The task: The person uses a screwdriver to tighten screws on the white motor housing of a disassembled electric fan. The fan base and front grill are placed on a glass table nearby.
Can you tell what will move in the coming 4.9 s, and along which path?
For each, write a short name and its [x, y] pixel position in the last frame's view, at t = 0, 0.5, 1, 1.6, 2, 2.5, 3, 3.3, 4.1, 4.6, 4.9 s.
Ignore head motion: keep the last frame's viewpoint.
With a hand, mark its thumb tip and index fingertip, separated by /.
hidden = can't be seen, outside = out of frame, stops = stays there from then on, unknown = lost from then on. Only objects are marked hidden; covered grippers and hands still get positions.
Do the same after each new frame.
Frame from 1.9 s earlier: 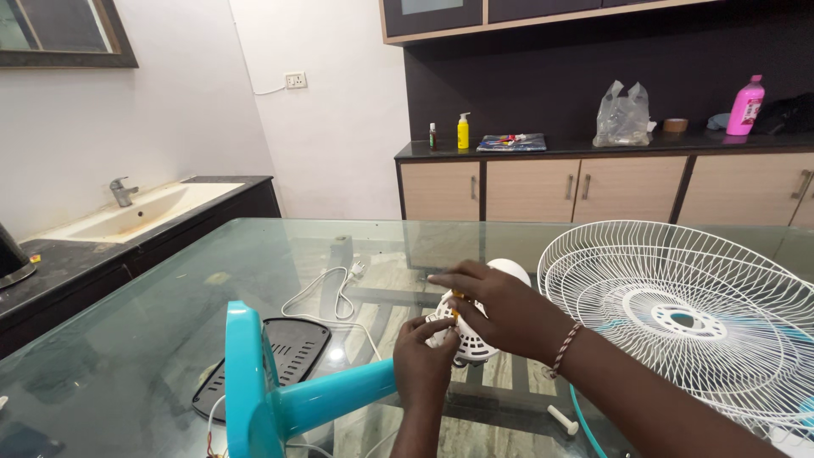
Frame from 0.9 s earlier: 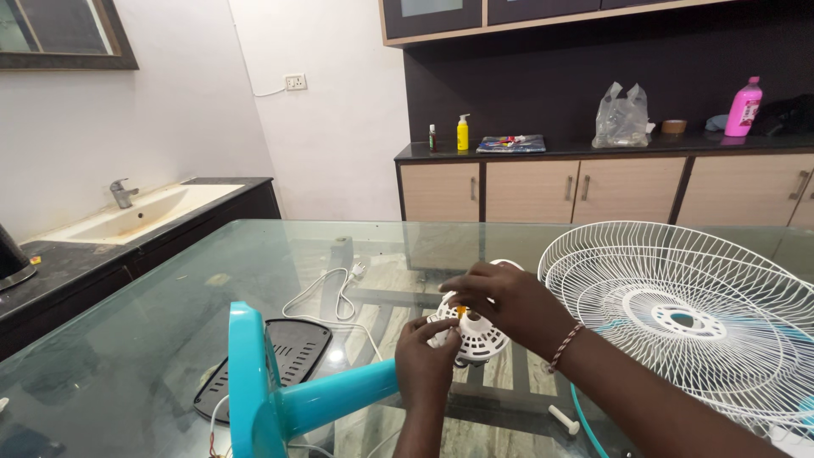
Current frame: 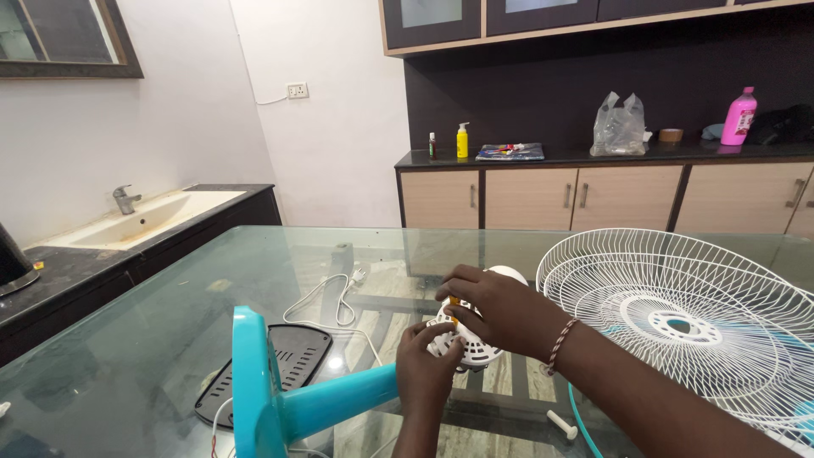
right hand: [447, 314]/[440, 302] [454, 307]/[453, 294] [447, 317]/[436, 299] [451, 310]/[455, 296] [450, 311]/[434, 290] [450, 313]/[451, 300] [462, 315]/[446, 290] [451, 314]/[461, 301] [438, 308]/[468, 301] [446, 298]/[449, 260] [447, 303]/[448, 287]

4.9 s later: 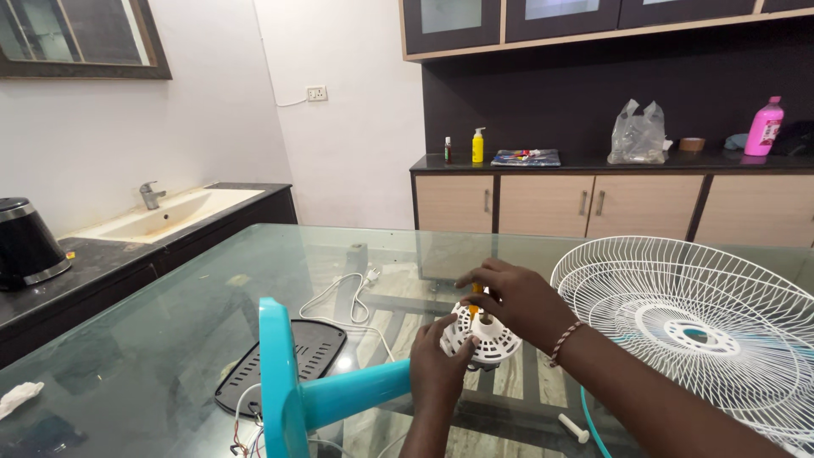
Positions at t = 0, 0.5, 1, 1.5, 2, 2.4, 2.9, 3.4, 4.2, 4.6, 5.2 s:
yellow-handled screwdriver: [476, 300] [489, 303] [571, 367] [636, 402] [648, 408] [640, 406] [633, 403] [638, 409] [622, 415] [576, 307] [514, 276]
small metal screw: hidden hidden hidden hidden hidden hidden hidden [588, 419] [465, 283] [468, 291] [473, 298]
left hand: [475, 341]/[453, 318] [466, 353]/[441, 325] [564, 420]/[563, 413] outside outside outside outside/[644, 454] [598, 418]/[600, 408] [461, 286]/[460, 279] [463, 295]/[467, 287] [467, 304]/[474, 296]
right hand: [462, 302]/[463, 288] [487, 295]/[496, 290] [590, 377]/[588, 359] [664, 428]/[664, 404] [661, 422]/[666, 405] [657, 419]/[659, 401] [655, 414]/[655, 396] [660, 421]/[660, 402] [651, 412]/[646, 398] [596, 307]/[594, 297] [526, 278]/[527, 266]

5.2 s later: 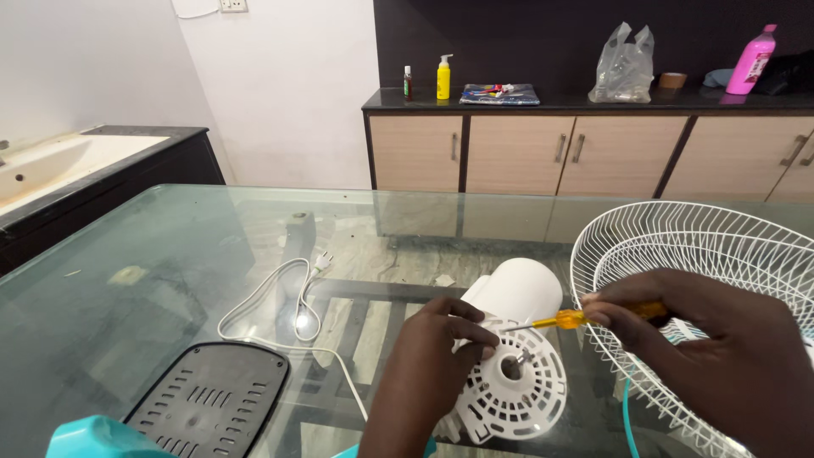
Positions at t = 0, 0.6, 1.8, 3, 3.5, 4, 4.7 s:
yellow-handled screwdriver: [575, 318] [534, 328] [522, 333] [517, 335] [506, 336] [504, 335] [516, 334]
right hand: [602, 325]/[597, 300] [533, 320]/[537, 303] [518, 331]/[530, 309] [515, 334]/[526, 312] [504, 340]/[501, 310] [490, 325]/[486, 300] [511, 326]/[521, 303]

